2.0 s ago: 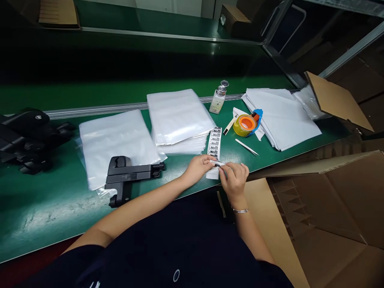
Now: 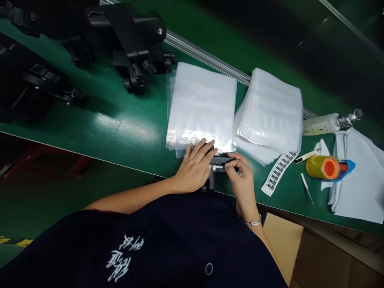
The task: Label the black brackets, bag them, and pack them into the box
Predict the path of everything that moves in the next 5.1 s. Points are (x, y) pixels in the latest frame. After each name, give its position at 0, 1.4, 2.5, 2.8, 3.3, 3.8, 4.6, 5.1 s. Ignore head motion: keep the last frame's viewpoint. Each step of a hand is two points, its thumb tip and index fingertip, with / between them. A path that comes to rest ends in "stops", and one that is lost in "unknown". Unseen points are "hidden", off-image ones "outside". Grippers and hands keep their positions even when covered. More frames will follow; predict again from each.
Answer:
black plastic bracket: (216, 162) (217, 162) (228, 171) (242, 179) (238, 176) (272, 206) (276, 226) (250, 212)
small barcode label: (218, 168) (221, 168) (231, 165) hidden hidden hidden hidden (260, 207)
clear plastic bag: (203, 108) (203, 108) (203, 108) (204, 115) (204, 115) (203, 116) (206, 151) (203, 146)
left hand: (208, 165)/(219, 149) (209, 177)/(216, 171) (190, 136)/(193, 130) (193, 141)/(197, 137) (194, 146)/(199, 143) (213, 174)/(224, 158) (222, 185)/(234, 168) (208, 160)/(205, 161)
right hand: (227, 164)/(227, 170) (232, 164)/(230, 165) (241, 175)/(234, 166) (255, 182)/(249, 168) (254, 183)/(251, 167) (285, 211)/(286, 187) (288, 222)/(293, 199) (264, 217)/(269, 197)

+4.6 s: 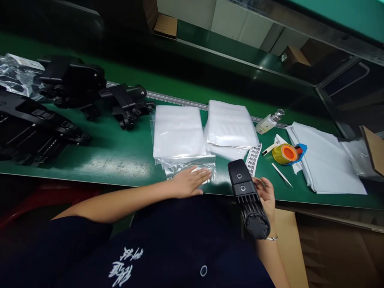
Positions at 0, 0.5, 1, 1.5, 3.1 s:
black plastic bracket: (248, 198) (225, 191) (210, 193) (211, 171) (330, 263)
small barcode label: hidden (234, 188) (216, 192) (212, 171) hidden
clear plastic bag: (187, 159) (184, 155) (183, 159) (182, 151) (308, 249)
left hand: (205, 183)/(212, 167) (189, 164)/(187, 167) (177, 169)/(180, 172) (192, 176)/(201, 170) (229, 191)/(237, 174)
right hand: (257, 192)/(258, 176) (238, 194)/(239, 178) (223, 197)/(223, 181) (217, 179)/(222, 172) outside/(372, 286)

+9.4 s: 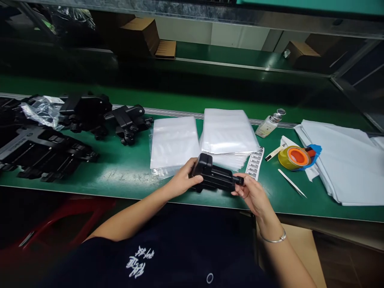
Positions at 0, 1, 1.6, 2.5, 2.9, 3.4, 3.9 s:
black plastic bracket: (212, 175) (206, 175) (201, 182) (207, 174) (207, 174) (208, 171) (202, 168)
left hand: (204, 177)/(203, 162) (192, 183)/(194, 165) (187, 189)/(188, 168) (193, 169)/(197, 162) (193, 168)/(197, 163) (194, 177)/(193, 160) (185, 167)/(189, 159)
right hand: (243, 177)/(234, 176) (231, 182)/(228, 173) (231, 186)/(228, 182) (230, 178)/(230, 175) (229, 176)/(228, 176) (229, 169)/(226, 176) (223, 172)/(223, 174)

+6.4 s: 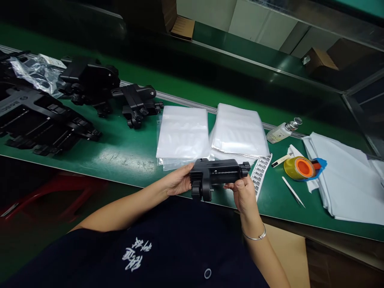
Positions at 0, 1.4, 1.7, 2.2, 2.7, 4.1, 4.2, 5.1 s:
black plastic bracket: (212, 173) (198, 165) (198, 165) (198, 165) (198, 165) (204, 173) stops
strip of barcode labels: (260, 174) (260, 174) (264, 175) (268, 176) (261, 178) (256, 175) stops
small barcode label: hidden hidden (256, 190) (264, 190) (279, 197) (207, 176) stops
left hand: (196, 163)/(204, 167) (237, 187)/(240, 185) (254, 193)/(256, 187) (267, 191)/(264, 185) (259, 206)/(258, 183) (199, 171)/(206, 164) stops
right hand: (237, 180)/(231, 172) (259, 192)/(256, 198) (262, 194)/(258, 198) (272, 195)/(268, 192) (286, 203)/(281, 202) (213, 172)/(212, 179) stops

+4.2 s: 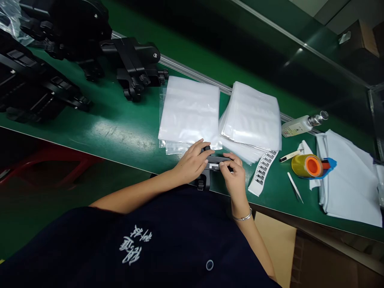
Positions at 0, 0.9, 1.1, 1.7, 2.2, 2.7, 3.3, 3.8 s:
black plastic bracket: (211, 162) (211, 163) (211, 163) (212, 162) (217, 164) (211, 166) (245, 163) (246, 173)
small barcode label: (214, 166) (214, 167) (214, 167) (214, 167) (217, 167) (216, 169) (253, 165) hidden
clear plastic bag: (190, 111) (190, 111) (190, 111) (190, 111) (190, 111) (190, 111) (192, 116) (192, 122)
left hand: (206, 160)/(215, 153) (206, 160)/(214, 153) (206, 160)/(214, 153) (206, 165)/(214, 156) (212, 172)/(212, 168) (201, 145)/(205, 141) (191, 142)/(190, 136) (185, 132)/(184, 133)
right hand: (222, 163)/(220, 169) (221, 162)/(220, 169) (221, 162)/(220, 169) (220, 163)/(219, 170) (227, 173)/(226, 158) (224, 176)/(221, 162) (258, 182)/(257, 170) (260, 185)/(255, 172)

